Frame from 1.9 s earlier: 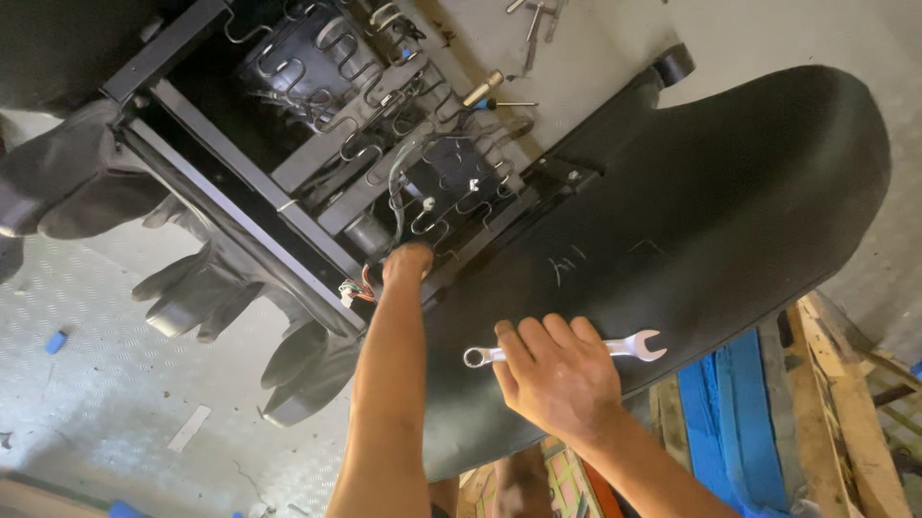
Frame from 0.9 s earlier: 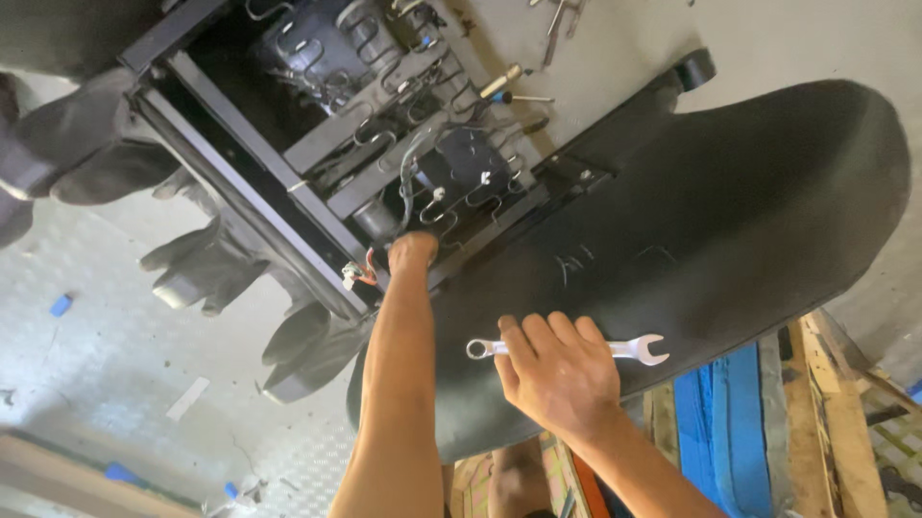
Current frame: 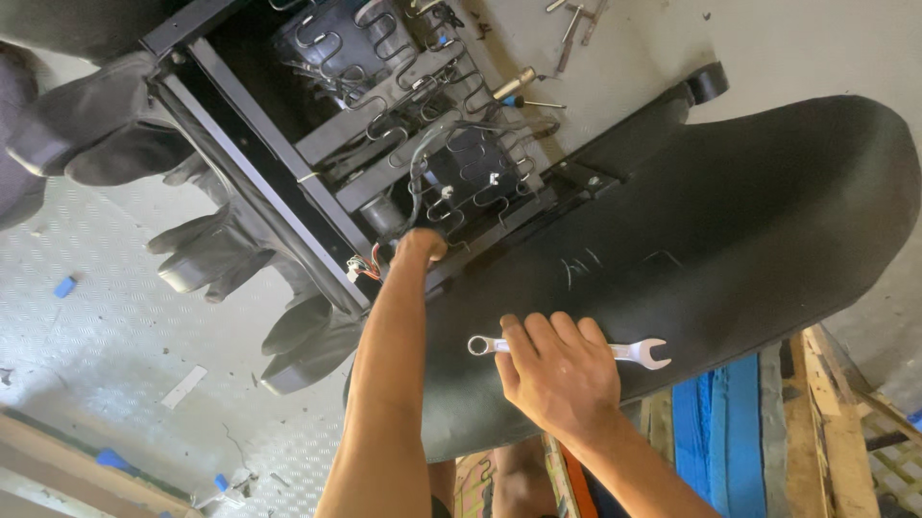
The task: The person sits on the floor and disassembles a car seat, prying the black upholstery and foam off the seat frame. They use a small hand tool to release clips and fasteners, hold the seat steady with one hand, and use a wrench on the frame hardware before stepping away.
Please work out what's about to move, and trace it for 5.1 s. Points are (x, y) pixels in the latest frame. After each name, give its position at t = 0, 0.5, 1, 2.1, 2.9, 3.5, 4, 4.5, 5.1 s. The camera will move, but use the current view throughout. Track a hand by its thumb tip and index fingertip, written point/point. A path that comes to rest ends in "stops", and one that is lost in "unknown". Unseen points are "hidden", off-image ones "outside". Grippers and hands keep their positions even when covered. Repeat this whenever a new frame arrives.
left hand: (435, 254)/(435, 250) (445, 249)/(437, 244) (452, 249)/(441, 246) (454, 246)/(442, 250) (439, 258)/(442, 248) (448, 247)/(442, 246) (442, 247)/(438, 248) (442, 244)/(434, 242) (439, 237)/(432, 243)

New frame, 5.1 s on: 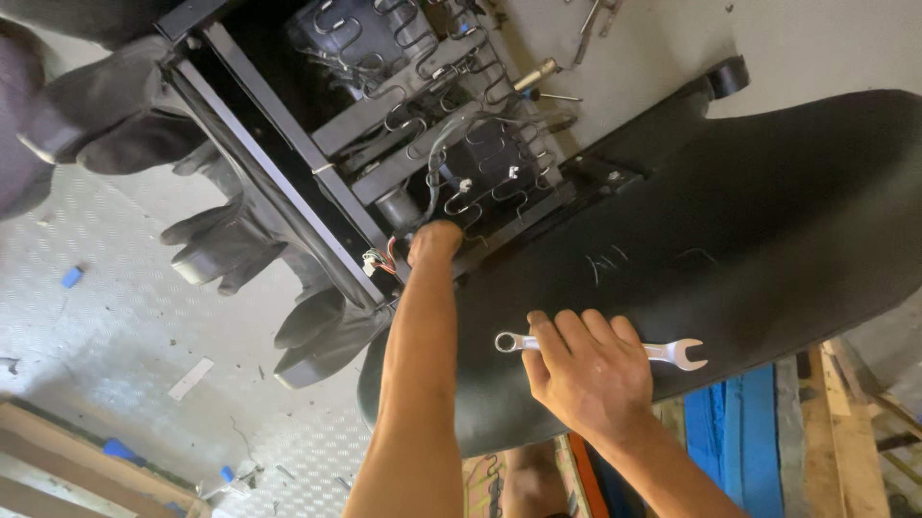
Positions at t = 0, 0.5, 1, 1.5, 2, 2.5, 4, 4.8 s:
silver combination wrench: (599, 348) (600, 348) (567, 272) (551, 266) (537, 263) stops
left hand: (450, 232)/(443, 238) (463, 239)/(446, 255) (471, 238)/(449, 248) (472, 240)/(450, 250) (467, 235)/(440, 259) (449, 248)/(434, 260) (436, 253)/(433, 259) (441, 253)/(439, 260)
right hand: (537, 336)/(538, 314) (537, 336)/(538, 317) (508, 295)/(523, 278) (515, 276)/(511, 269) (502, 271)/(501, 271) (498, 272)/(495, 273) stops

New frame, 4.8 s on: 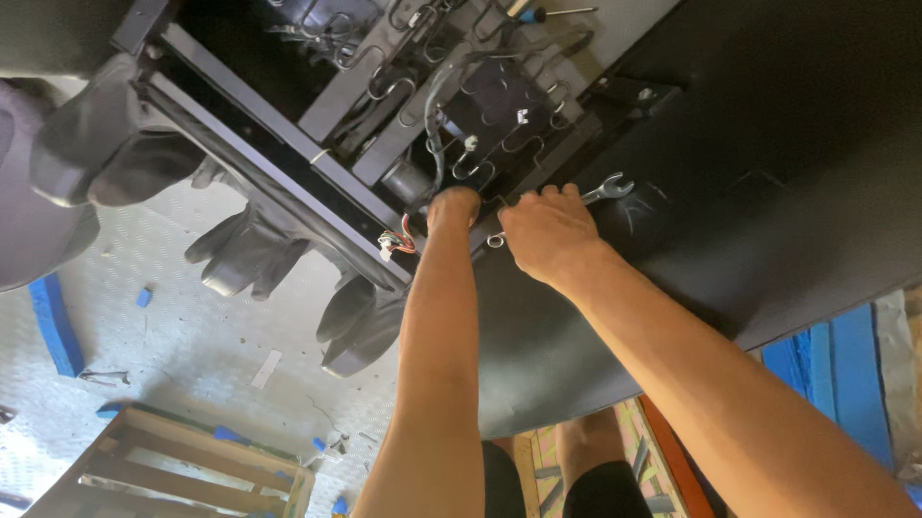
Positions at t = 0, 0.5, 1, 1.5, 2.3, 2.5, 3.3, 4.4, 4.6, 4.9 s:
silver combination wrench: (559, 211) (553, 213) (549, 213) (545, 211) (448, 222) (440, 250) (489, 225) (509, 191) (517, 171) (545, 215)
left hand: (465, 215)/(465, 223) (462, 215)/(462, 222) (460, 216)/(461, 224) (462, 219)/(460, 219) (471, 243)/(463, 239) (454, 256)/(451, 246) (501, 226)/(513, 187) (515, 145)/(504, 141) (488, 125)/(511, 133) (469, 254)/(473, 216)
right hand: (518, 229)/(517, 230) (516, 236)/(514, 232) (512, 236)/(510, 231) (507, 229)/(514, 222) (532, 236)/(554, 179) (648, 210)/(671, 184) (645, 224)/(651, 215) (613, 221)/(643, 191) (566, 244)/(576, 194) (585, 215)/(585, 209)

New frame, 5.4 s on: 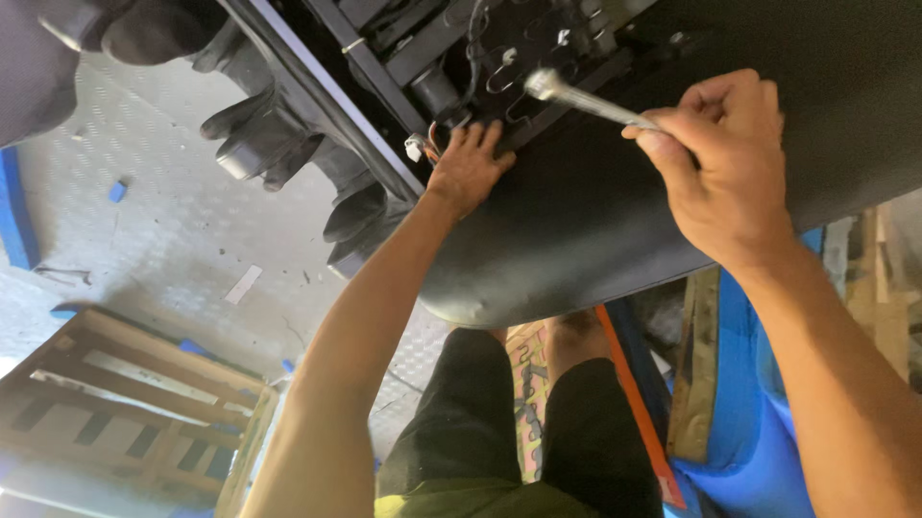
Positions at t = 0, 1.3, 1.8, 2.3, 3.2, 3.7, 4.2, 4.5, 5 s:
silver combination wrench: (612, 111) (542, 140) (545, 122) (529, 147) (475, 184) (456, 183) (442, 188) (398, 217) (504, 177)
left hand: (482, 182)/(509, 154) (454, 241)/(458, 251) (433, 270)/(424, 272) (442, 255)/(435, 258) (443, 259)/(434, 261) (441, 268)/(421, 273) stops
right hand: (643, 134)/(639, 127) (530, 153)/(528, 145) (539, 129)/(528, 120) (519, 156)/(514, 146) (478, 190)/(471, 182) (463, 190)/(462, 175) (444, 199)/(450, 179) (394, 228)/(406, 214) (525, 168)/(500, 173)

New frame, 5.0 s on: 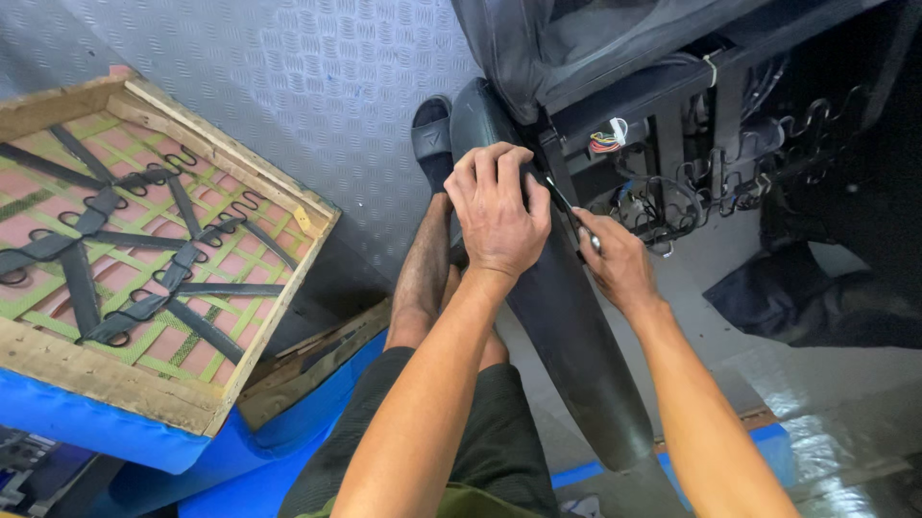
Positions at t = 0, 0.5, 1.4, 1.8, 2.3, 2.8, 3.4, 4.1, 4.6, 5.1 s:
silver combination wrench: (572, 213) (570, 212) (580, 152) (568, 210) (568, 210) (527, 127) (576, 213) (550, 164) (550, 150) (572, 210)
left hand: (533, 180)/(527, 154) (528, 175)/(524, 153) (532, 181)/(527, 159) (530, 180)/(527, 162) (529, 177)/(526, 160) (531, 179)/(529, 163) (531, 180)/(529, 167) (528, 181)/(525, 165) (503, 187)/(510, 176) (519, 178)/(522, 169)
right hand: (583, 235)/(578, 210) (577, 234)/(576, 209) (565, 138)/(570, 137) (580, 232)/(582, 218) (573, 229)/(579, 216) (518, 120)/(531, 115) (585, 233)/(583, 215) (537, 157)/(543, 156) (541, 135)/(558, 108) (579, 232)/(579, 216)

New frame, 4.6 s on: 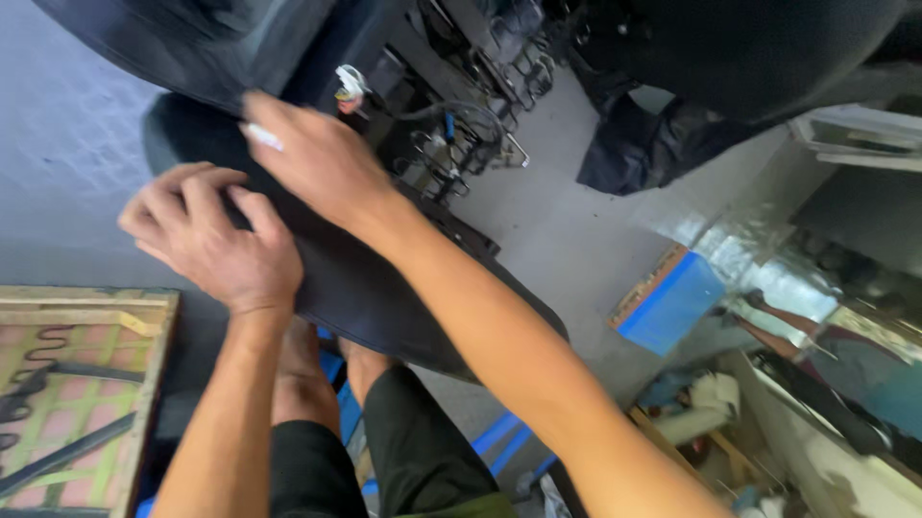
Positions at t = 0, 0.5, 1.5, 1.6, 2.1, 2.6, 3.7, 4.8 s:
silver combination wrench: (267, 141) (361, 184) (242, 104) (263, 95) (352, 182) (287, 139) (355, 180) (275, 116)
left hand: (245, 204)/(244, 189) (254, 187)/(248, 177) (261, 189)/(249, 178) (260, 187)/(249, 176) (261, 188)/(249, 177) (260, 188)/(249, 177) (255, 191)/(247, 180) (263, 194)/(252, 181)
right hand: (242, 131)/(242, 92) (382, 202)/(371, 186) (213, 97)/(240, 92) (232, 80)/(259, 83) (369, 195)/(367, 183) (268, 136)/(286, 128) (358, 187)/(362, 184) (253, 109)/(276, 109)

